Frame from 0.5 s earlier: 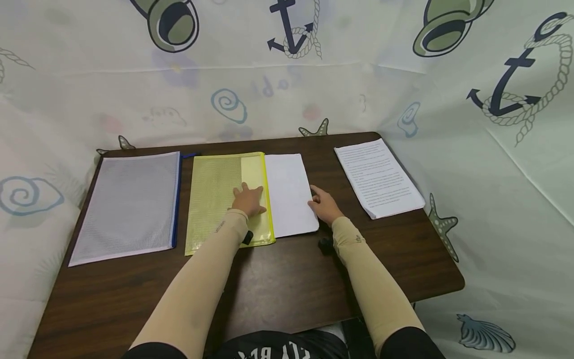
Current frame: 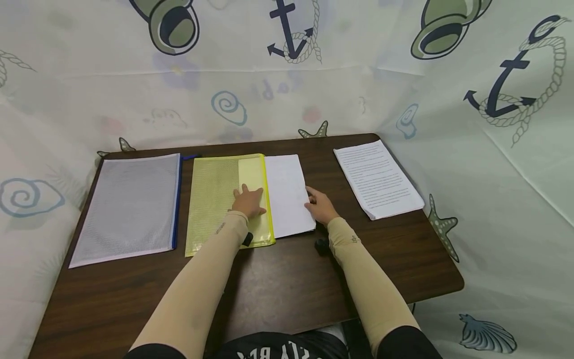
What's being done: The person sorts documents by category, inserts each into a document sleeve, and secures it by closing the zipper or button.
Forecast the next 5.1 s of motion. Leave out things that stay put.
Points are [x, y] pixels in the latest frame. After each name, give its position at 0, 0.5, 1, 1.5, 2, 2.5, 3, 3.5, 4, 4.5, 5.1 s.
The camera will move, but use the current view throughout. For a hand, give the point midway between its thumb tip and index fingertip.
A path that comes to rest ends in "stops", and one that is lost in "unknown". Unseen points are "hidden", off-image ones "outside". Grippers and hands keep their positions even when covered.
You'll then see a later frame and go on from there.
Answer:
blank white paper stack: [282, 195] [278, 196] [275, 195] [275, 196] [270, 196] [269, 196] [259, 197] [259, 197] [251, 196] [252, 196] [245, 198]
left hand: [258, 199] [257, 199] [256, 199] [253, 200] [253, 202] [254, 202] [253, 202] [253, 203] [253, 204] [249, 203] [245, 203]
right hand: [298, 195] [294, 196] [289, 196] [289, 197] [284, 197] [284, 198] [277, 199] [278, 199] [271, 199] [272, 200] [266, 199]

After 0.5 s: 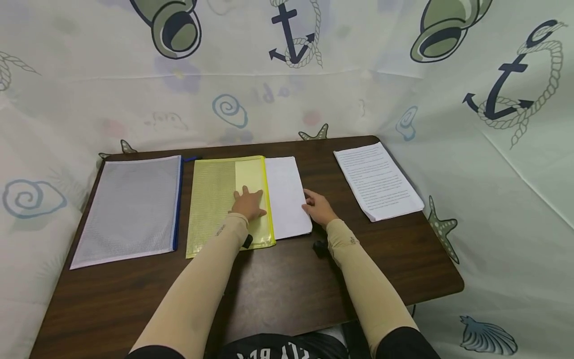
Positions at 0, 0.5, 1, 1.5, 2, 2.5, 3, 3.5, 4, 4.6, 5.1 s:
blank white paper stack: [279, 197] [276, 196] [276, 197] [271, 198] [270, 198] [260, 198] [259, 198] [252, 197] [252, 198] [246, 199] [245, 200]
left hand: [258, 200] [257, 201] [254, 202] [254, 203] [255, 204] [254, 204] [254, 204] [254, 205] [249, 204] [246, 204] [241, 203]
right hand: [295, 197] [289, 198] [290, 198] [284, 198] [285, 199] [278, 200] [278, 200] [271, 200] [272, 201] [266, 201] [266, 201]

